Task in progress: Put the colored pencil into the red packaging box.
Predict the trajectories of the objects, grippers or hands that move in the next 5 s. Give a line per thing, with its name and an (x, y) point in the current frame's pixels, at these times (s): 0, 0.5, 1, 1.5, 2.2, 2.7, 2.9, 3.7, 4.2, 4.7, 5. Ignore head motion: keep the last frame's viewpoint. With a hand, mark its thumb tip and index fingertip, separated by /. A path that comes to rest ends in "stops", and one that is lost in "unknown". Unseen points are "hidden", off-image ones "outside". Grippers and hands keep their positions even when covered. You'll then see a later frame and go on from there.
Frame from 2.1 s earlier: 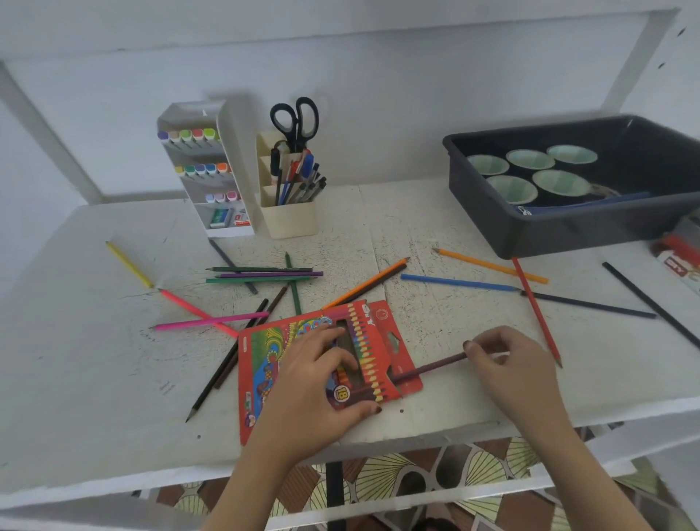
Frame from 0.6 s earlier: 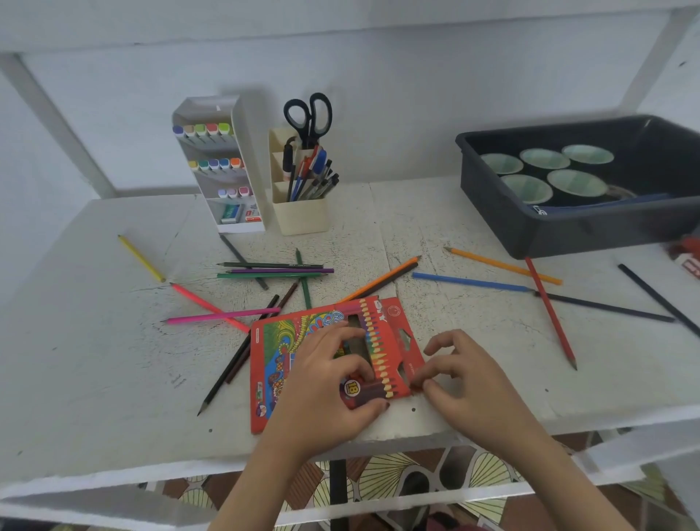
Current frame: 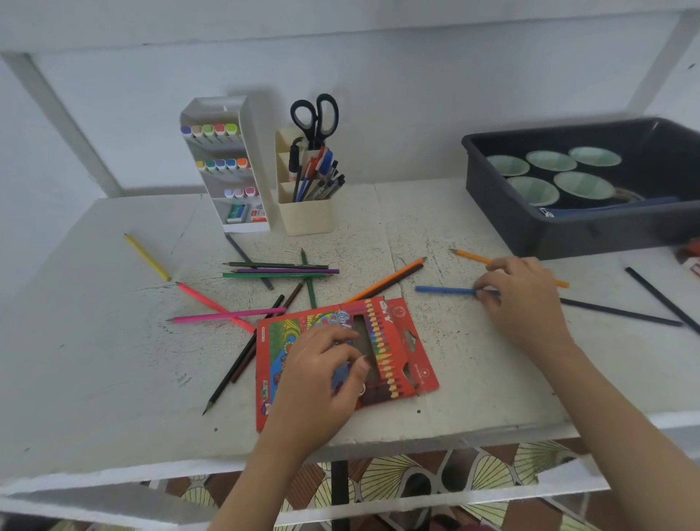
blue pencil: (472, 291) (455, 366) (415, 376) (411, 381) hidden hidden hidden hidden hidden hidden hidden
red pencil: (557, 315) (557, 315) (557, 315) (557, 315) (557, 315) (557, 315) (556, 311) (460, 367) (420, 370) (417, 373) (374, 381)
left hand: (363, 356)/(362, 368) (356, 364)/(358, 363) (368, 376)/(372, 376) (375, 383)/(375, 379) (376, 382)/(378, 380) (374, 371)/(378, 370) (377, 357)/(379, 354) (361, 373)/(368, 368) (375, 384)/(376, 370) (375, 385)/(379, 375) (382, 389)/(381, 373)
right hand: (480, 289)/(478, 287) (466, 351)/(452, 353) (443, 376)/(430, 357) (420, 398)/(403, 348) (417, 418)/(426, 335) (499, 346)/(498, 325) (551, 322)/(562, 313) (479, 364)/(461, 365) (432, 372)/(419, 360) (431, 384)/(443, 329) (406, 398)/(416, 331)

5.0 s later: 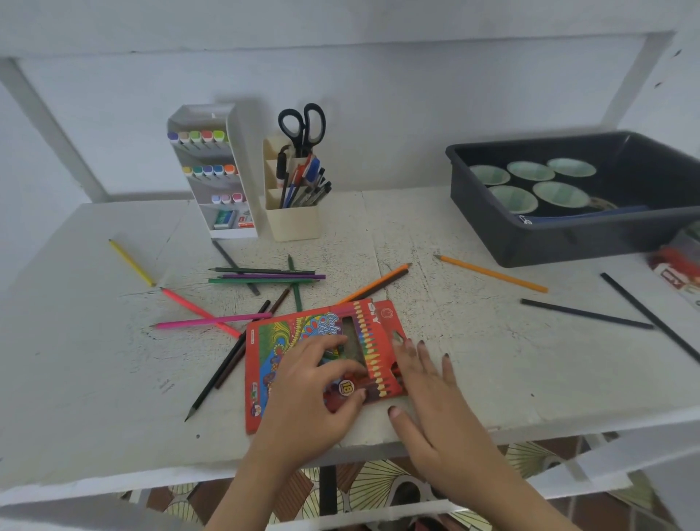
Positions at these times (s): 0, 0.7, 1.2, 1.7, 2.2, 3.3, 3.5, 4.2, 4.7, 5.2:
red colored-pencil box: (330, 363) (332, 362) (330, 362) (307, 358) stops
bright orange pencil: (371, 286) (371, 286) (371, 286) (384, 294) (414, 344) (371, 365) (372, 364) (364, 364) (353, 366) (324, 372)
left hand: (366, 392)/(366, 377) (366, 394)/(364, 380) (365, 394)/(362, 380) (338, 387)/(340, 376) (338, 383)/(337, 362) (341, 387)/(335, 373) stops
right hand: (390, 401)/(399, 334) (405, 371)/(388, 340) (392, 278)/(381, 267) (416, 296)/(413, 295) (448, 347)/(440, 346) (394, 363)/(395, 342) (404, 369)/(420, 329) (386, 386)/(407, 328) (380, 393)/(398, 335) (371, 392)/(365, 341)

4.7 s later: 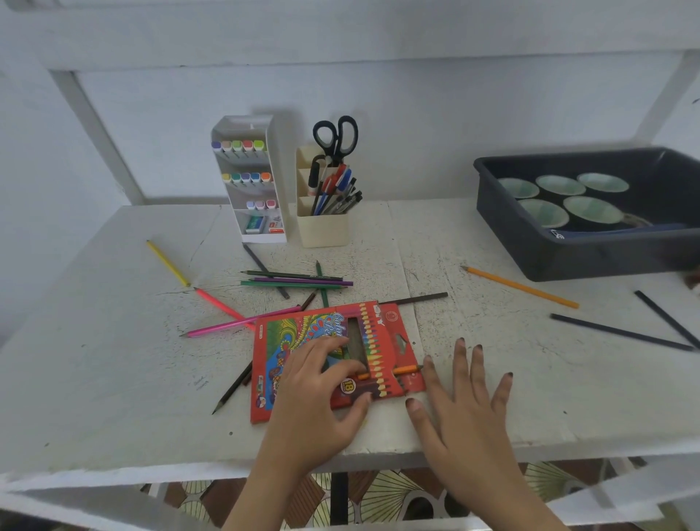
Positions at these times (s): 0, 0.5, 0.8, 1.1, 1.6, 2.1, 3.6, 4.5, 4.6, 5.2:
bright orange pencil: (388, 372) (361, 377) hidden hidden hidden hidden hidden hidden hidden hidden
dark brown pencil: (401, 300) (401, 300) (401, 300) (402, 302) (442, 264) (411, 278) (405, 366) hidden hidden hidden
left hand: (371, 393)/(366, 374) (370, 395)/(365, 377) (370, 391)/(365, 375) (370, 388)/(365, 375) (370, 389)/(368, 377) (369, 388)/(367, 376) (368, 390)/(363, 366) (367, 391)/(366, 368) (367, 391)/(366, 367) (409, 343)/(407, 333)
right hand: (411, 401)/(428, 344) (402, 399)/(395, 348) (422, 315)/(414, 287) (440, 297)/(432, 293) (466, 236)/(471, 214) (401, 312)/(396, 300) (417, 372)/(435, 329) (393, 392)/(395, 340) (396, 391)/(399, 337) (520, 342)/(520, 309)

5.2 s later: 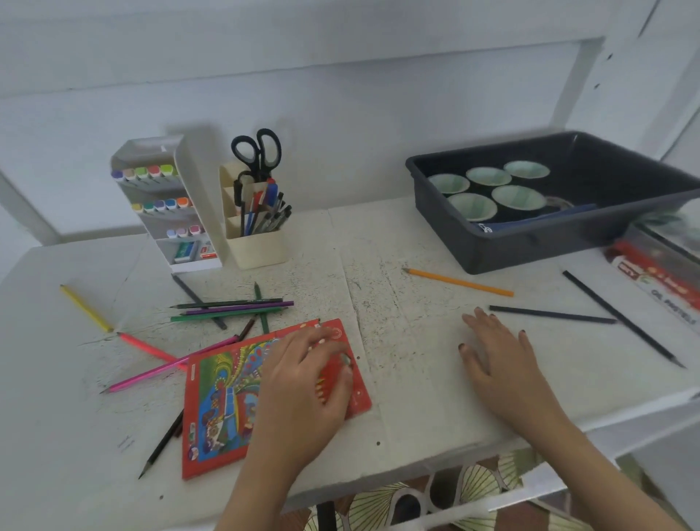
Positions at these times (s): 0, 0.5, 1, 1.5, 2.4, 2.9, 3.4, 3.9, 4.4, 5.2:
red colored-pencil box: (273, 394) (273, 394) (273, 394) (278, 385) (278, 386) (276, 385) (273, 388) (275, 387) (286, 377) (399, 359)
dark navy pencil: (552, 314) (558, 316) (451, 327) (381, 345) (368, 361) (342, 376) (302, 396) hidden hidden hidden
left hand: (345, 364)/(346, 352) (453, 334)/(456, 321) (380, 357)/(388, 335) (276, 399)/(288, 374) (300, 401)/(305, 385) (293, 402)/(300, 384) (291, 405)/(302, 390) (236, 400)/(231, 375) (205, 390)/(193, 365) (330, 361)/(314, 336)
right hand: (461, 340)/(459, 307) (550, 319)/(542, 316) (435, 332)/(428, 334) (360, 348)/(352, 352) (384, 357)/(381, 355) (373, 364)/(368, 361) (339, 378)/(338, 375) (333, 361)/(337, 366) (330, 353)/(339, 370) (438, 335)/(449, 352)

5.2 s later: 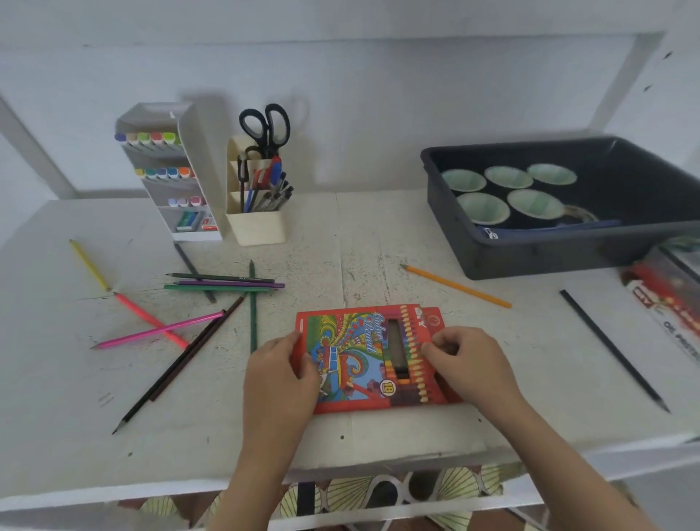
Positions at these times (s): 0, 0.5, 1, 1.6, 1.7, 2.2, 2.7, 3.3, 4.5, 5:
black pencil: (615, 350) (615, 350) (621, 349) (531, 344) (515, 344) (458, 350) (447, 357) (441, 357) hidden hidden
left hand: (306, 351)/(296, 323) (316, 357)/(317, 318) (435, 346)/(442, 317) (400, 331)/(394, 297) (380, 341)/(369, 304) (378, 345)/(380, 319) (408, 368)/(421, 349) (396, 362)/(410, 354) (389, 358)/(399, 350) (377, 325)/(392, 315)
right hand: (421, 340)/(429, 357) (454, 336)/(458, 327) (625, 354)/(626, 348) (530, 350)/(536, 354) (517, 351)/(523, 355) (439, 349)/(433, 345) (441, 348)/(437, 346) (452, 348)/(449, 349) (463, 319)/(457, 304) (475, 305)/(472, 308)

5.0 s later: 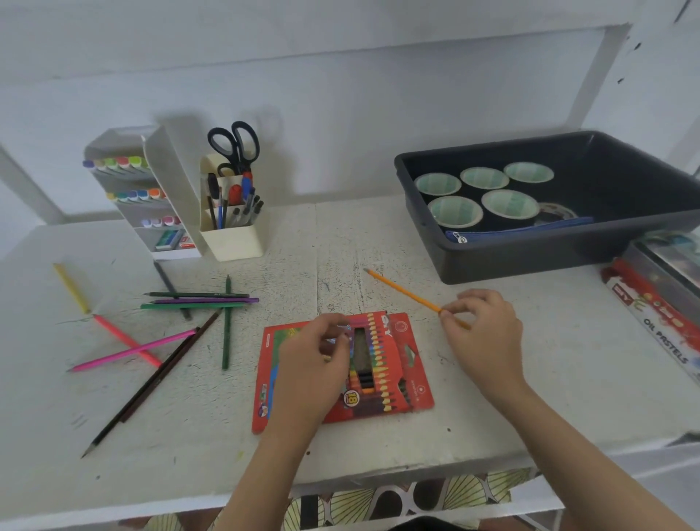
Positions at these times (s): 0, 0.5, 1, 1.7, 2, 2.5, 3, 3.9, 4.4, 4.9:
yellow-orange pencil: (419, 299) (373, 317) (444, 326) (410, 352) (397, 359) (385, 364) (361, 364) hidden hidden hidden
dark green pencil: (226, 322) (226, 322) (226, 322) (226, 322) (226, 322) (226, 322) (226, 322) (226, 322) (227, 321) (246, 336)
left hand: (341, 336)/(354, 325) (371, 325)/(379, 317) (353, 333)/(368, 316) (327, 361)/(360, 356) (335, 359)/(359, 359) (341, 365)/(359, 368) (340, 367)/(356, 364) (275, 349)/(288, 336) (169, 381)/(184, 368) (227, 344)/(234, 368)
right hand: (444, 311)/(442, 313) (400, 321)/(397, 288) (467, 328)/(461, 328) (399, 353)/(394, 345) (436, 364)/(434, 358) (426, 374)/(428, 331) (410, 378)/(408, 331) (349, 352)/(344, 328) (204, 350)/(237, 356) (217, 359)/(242, 386)

